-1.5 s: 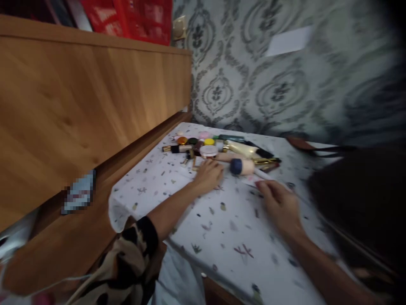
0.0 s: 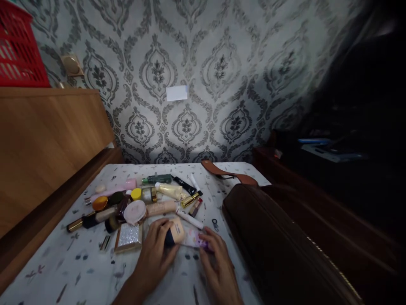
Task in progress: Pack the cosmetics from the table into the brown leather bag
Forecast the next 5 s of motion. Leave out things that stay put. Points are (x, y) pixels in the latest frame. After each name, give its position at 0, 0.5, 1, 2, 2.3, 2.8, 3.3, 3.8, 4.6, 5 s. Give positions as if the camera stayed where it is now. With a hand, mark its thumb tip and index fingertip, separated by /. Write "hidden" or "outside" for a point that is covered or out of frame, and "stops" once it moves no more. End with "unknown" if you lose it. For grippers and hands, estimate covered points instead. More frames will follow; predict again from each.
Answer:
beige bottle with navy cap: (174, 232) (169, 227) (168, 227) (169, 225) (170, 224) (168, 224) (165, 223) (161, 218) (160, 219) (157, 219)
brown leather bag: (285, 250) (285, 250) (327, 296) outside outside (270, 283) stops
round pale pink compact: (134, 211) (134, 211) (134, 211) (134, 211) (134, 211) (134, 211) (134, 211) (134, 211) (120, 206) (120, 216)
left hand: (171, 243)/(172, 225) (169, 236)/(167, 216) (168, 235)/(165, 216) (168, 235)/(166, 215) (169, 235)/(166, 214) (168, 236)/(165, 216) (164, 233)/(160, 214) (160, 227)/(156, 208) (151, 218)/(133, 196) (143, 218)/(137, 199)
right hand: (202, 250)/(198, 239) (306, 295)/(329, 266) outside/(337, 287) outside/(325, 279) (301, 297)/(295, 251) (195, 259)/(186, 234) (187, 233)/(187, 221) (184, 239)/(181, 229) (181, 242)/(178, 228) (155, 229)/(152, 209)

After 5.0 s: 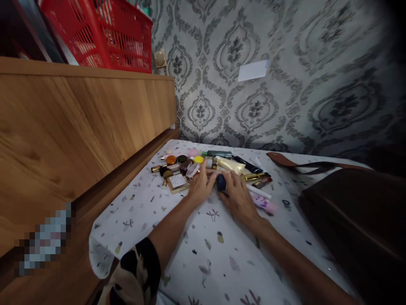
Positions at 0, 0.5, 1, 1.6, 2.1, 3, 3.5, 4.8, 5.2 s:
left hand: (215, 175)/(210, 160) (227, 186)/(226, 173) (221, 175)/(223, 179) (225, 181)/(225, 175) (227, 185)/(225, 172) (218, 173)/(214, 189) (219, 171)/(214, 180) (224, 175)/(221, 174) (220, 172)/(218, 172)
right hand: (221, 189)/(220, 173) (220, 188)/(220, 175) (215, 193)/(217, 178) (218, 191)/(223, 177) (218, 191)/(223, 176) (221, 190)/(226, 176) (222, 188)/(228, 176) (220, 189)/(226, 174) (224, 186)/(230, 171)

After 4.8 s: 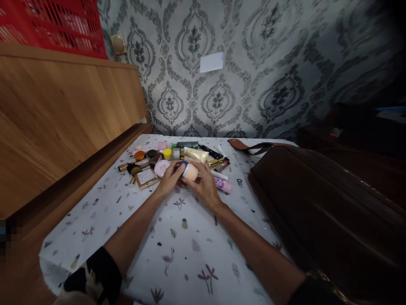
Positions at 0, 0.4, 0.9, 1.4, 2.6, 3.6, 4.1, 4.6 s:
left hand: (185, 164)/(186, 163) (181, 161)/(183, 161) (182, 161)/(182, 161) (183, 161)/(183, 161) (191, 175)/(188, 162) (182, 164)/(184, 166) (174, 159)/(184, 169) (177, 160)/(183, 168)
right hand: (184, 177)/(189, 162) (186, 174)/(192, 160) (185, 174)/(191, 160) (184, 176)/(191, 162) (189, 169)/(192, 161) stops

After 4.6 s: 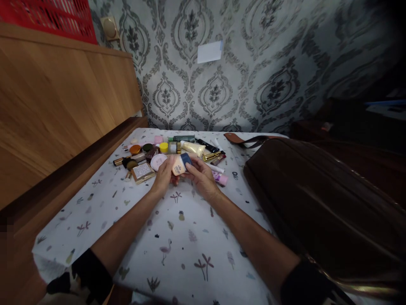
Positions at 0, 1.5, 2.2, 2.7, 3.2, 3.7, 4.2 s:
left hand: (173, 154)/(180, 161) (185, 167)/(180, 155) (184, 167)/(181, 156) (184, 167)/(179, 155) (184, 166)/(180, 156) (183, 167)/(179, 154) (181, 161)/(181, 158)
right hand: (186, 164)/(186, 158) (190, 159)/(190, 161) (193, 158)/(190, 154) (191, 159)/(189, 154) (191, 159)/(189, 157) (189, 160)/(188, 159) (188, 162)/(187, 157)

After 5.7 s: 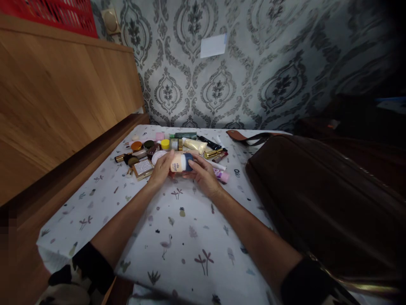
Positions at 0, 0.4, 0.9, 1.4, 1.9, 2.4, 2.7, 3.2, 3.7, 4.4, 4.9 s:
left hand: (175, 149)/(182, 159) (181, 155)/(182, 156) (179, 154)/(181, 155) (185, 160)/(180, 152) (187, 167)/(182, 150) (185, 165)/(183, 151) (182, 158)/(183, 154) (185, 163)/(184, 153) (186, 164)/(183, 149) (183, 159)/(183, 154) (188, 162)/(182, 152)

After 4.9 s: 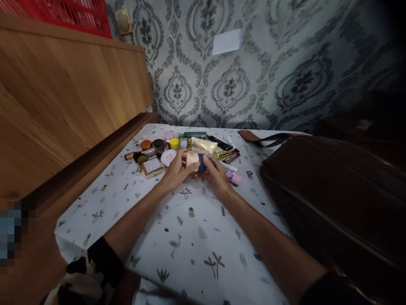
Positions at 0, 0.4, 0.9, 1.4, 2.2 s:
left hand: (199, 162)/(192, 151) (188, 152)/(192, 157) (192, 156)/(195, 160) stops
right hand: (202, 156)/(199, 159) (192, 163)/(192, 158) (194, 161)/(195, 162) stops

